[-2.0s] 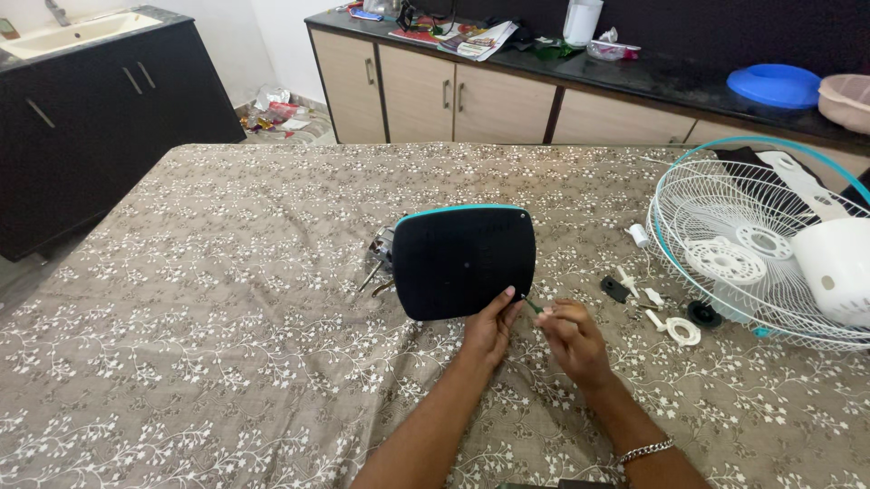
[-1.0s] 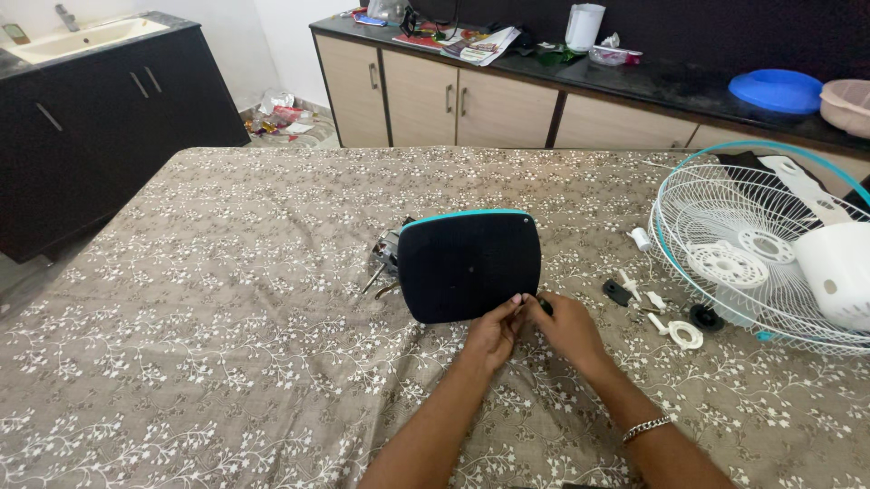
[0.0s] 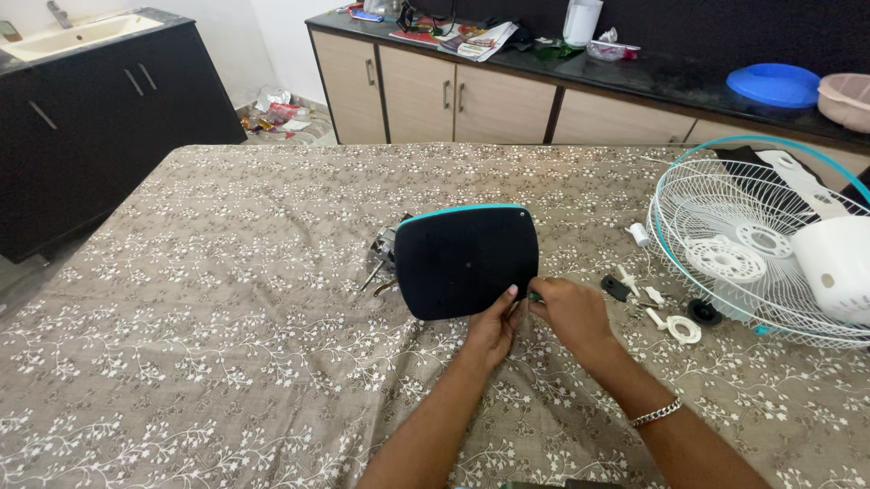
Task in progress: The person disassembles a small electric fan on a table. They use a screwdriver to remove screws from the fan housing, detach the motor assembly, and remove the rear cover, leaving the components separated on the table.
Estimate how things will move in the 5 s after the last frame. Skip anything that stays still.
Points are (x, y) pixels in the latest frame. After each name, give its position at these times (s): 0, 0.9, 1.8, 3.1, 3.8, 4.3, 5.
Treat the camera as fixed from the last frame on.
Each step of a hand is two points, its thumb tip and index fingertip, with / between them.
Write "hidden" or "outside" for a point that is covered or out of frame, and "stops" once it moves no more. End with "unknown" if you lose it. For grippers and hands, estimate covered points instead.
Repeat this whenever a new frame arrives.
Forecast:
green-handled screwdriver: (534, 296) (614, 344) (601, 303) (574, 299) (563, 288) (564, 291) (561, 284)
black base cover plate: (466, 264) (468, 264) (450, 275) (496, 296) (489, 290) (490, 291) (497, 291)
turquoise fan base housing: (464, 208) (466, 209) (431, 227) (447, 247) (440, 245) (444, 245) (457, 240)
left hand: (514, 291)/(509, 284) (516, 293)/(511, 286) (507, 299)/(512, 301) (547, 273)/(558, 253) (540, 259)/(547, 241) (542, 259)/(546, 247) (541, 251)/(545, 253)
right hand: (527, 305)/(536, 292) (592, 370)/(586, 345) (571, 307)/(573, 300) (582, 293)/(553, 287) (564, 274)/(549, 277) (565, 276)/(554, 279) (565, 268)/(546, 276)

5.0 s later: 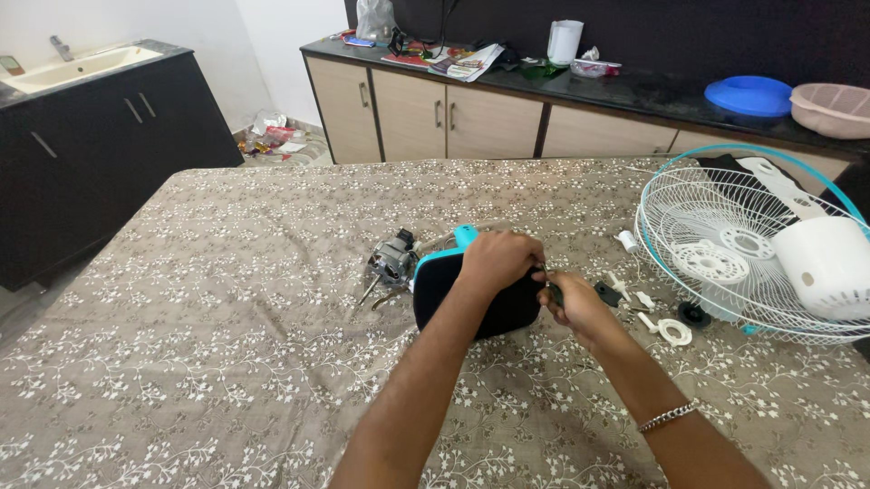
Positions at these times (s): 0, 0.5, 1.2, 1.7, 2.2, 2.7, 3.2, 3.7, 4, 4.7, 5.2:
green-handled screwdriver: (553, 291) (550, 266) (554, 271) (551, 273) (549, 278) (550, 277) (555, 283) (553, 284) (553, 280) (604, 286) (600, 280)
right hand: (557, 275)/(539, 283) (550, 270)/(556, 275) (544, 282)/(552, 267) (543, 292)/(546, 279) (545, 293)/(550, 285) (555, 297)/(556, 290) (549, 301)/(552, 296) (550, 299)/(553, 293) (554, 301)/(556, 293) (590, 287)/(590, 278) (587, 278)/(583, 277)

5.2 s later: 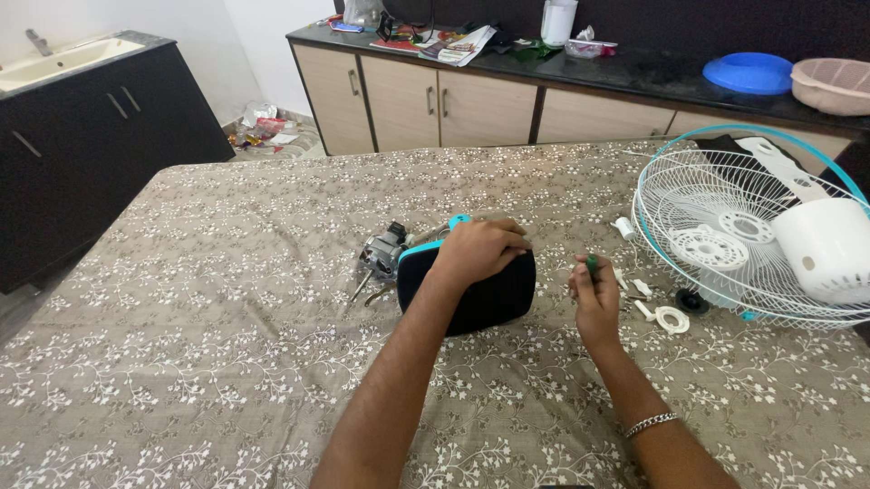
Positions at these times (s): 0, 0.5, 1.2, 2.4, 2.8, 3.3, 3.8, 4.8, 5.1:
green-handled screwdriver: (593, 268) (580, 281) (595, 339) hidden hidden hidden (572, 292) stops
black base cover plate: (473, 292) (459, 284) (465, 289) (477, 273) (482, 274) (482, 289) (510, 338) (501, 382) (500, 380)
turquoise fan base housing: (432, 244) (465, 236) (466, 239) (468, 228) (468, 231) (471, 289) stops
left hand: (523, 253)/(527, 247) (534, 277)/(541, 273) (547, 311)/(538, 298) (433, 285)/(407, 276) (428, 281)/(413, 281) (447, 291)/(411, 289) (446, 337)/(450, 325) (510, 358)/(522, 344) (538, 387)/(549, 358)
right hand: (579, 267)/(575, 265) (556, 283)/(550, 272) (588, 351)/(583, 343) (546, 273)/(547, 265) (529, 284)/(547, 284) (531, 294)/(541, 276) (587, 341)/(570, 327) (595, 361)/(577, 350) (590, 357)/(578, 346)

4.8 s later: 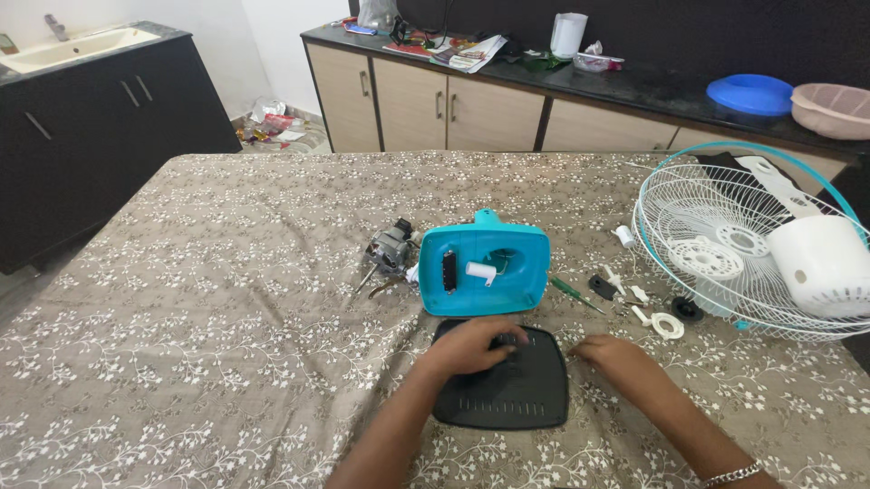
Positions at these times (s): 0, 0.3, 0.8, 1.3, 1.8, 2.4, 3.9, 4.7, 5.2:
black base cover plate: (500, 376) (498, 375) (499, 376) (499, 376) (499, 376) (499, 376) (500, 380) (475, 383) (358, 385)
left hand: (509, 354)/(522, 341) (535, 384)/(547, 358) (536, 368)/(535, 337) (526, 343)/(527, 328) (538, 340)/(542, 331) (519, 333)/(532, 323) (444, 334)/(428, 329) (415, 348)/(407, 338) (292, 379)/(283, 375)
right hand: (591, 364)/(574, 352) (586, 359)/(575, 349) (561, 330)/(559, 319) (547, 329)/(541, 320) (584, 346)/(586, 338) (551, 342)/(554, 335) (553, 331)/(555, 330) (540, 346)/(540, 346) (545, 332)/(547, 331)

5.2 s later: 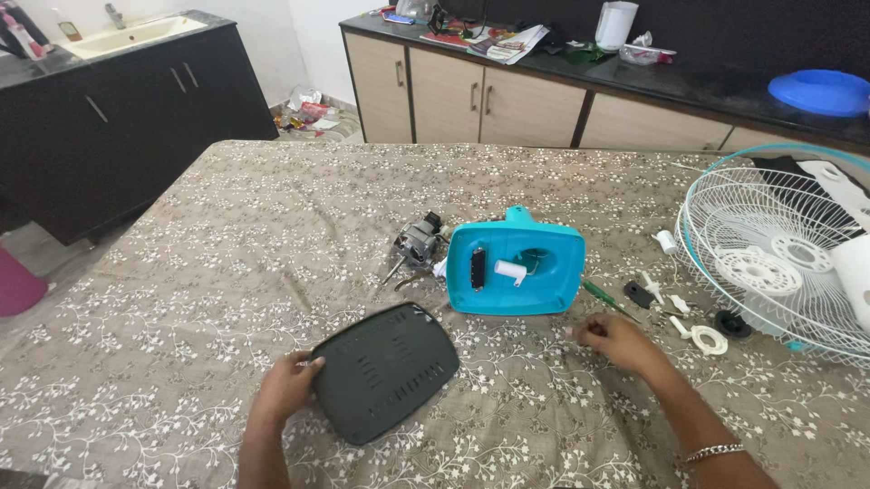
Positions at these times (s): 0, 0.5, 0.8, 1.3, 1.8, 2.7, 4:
green-handled screwdriver: (604, 297) (604, 297) (604, 297) (596, 295) (607, 278) (551, 296) (533, 335)
black base cover plate: (383, 372) (303, 349) stops
left hand: (321, 360)/(312, 356) (246, 374)/(235, 380) (246, 383)/(213, 390) (370, 293)/(371, 262) (464, 259)/(448, 245) (510, 306)/(510, 294) (526, 295)/(524, 275)
right hand: (576, 333)/(578, 332) (614, 314)/(625, 314) (618, 313)/(635, 299) (597, 305)/(602, 291) (608, 289)/(613, 272) (560, 304)/(555, 294) (536, 325)/(520, 323)

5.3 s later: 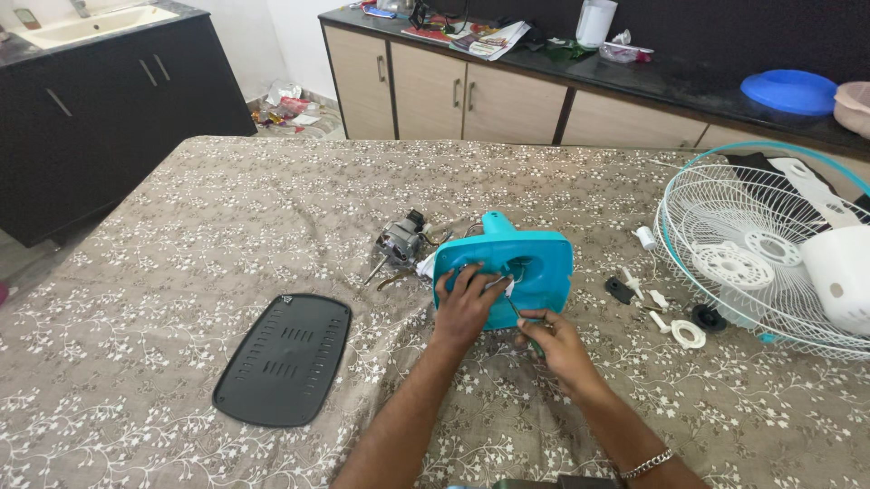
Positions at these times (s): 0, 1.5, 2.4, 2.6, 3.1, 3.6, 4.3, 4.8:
left hand: (494, 294)/(505, 280) (502, 295)/(507, 281) (504, 296)/(509, 281) (507, 298)/(513, 284) (505, 304)/(503, 301) (503, 298)/(501, 279) stops
right hand: (524, 325)/(522, 317) (515, 325)/(526, 320) (518, 319)/(527, 319) (517, 318)/(527, 318) (501, 346)/(511, 322) (512, 355)/(498, 343) (521, 348)/(509, 340) (517, 352)/(508, 339)

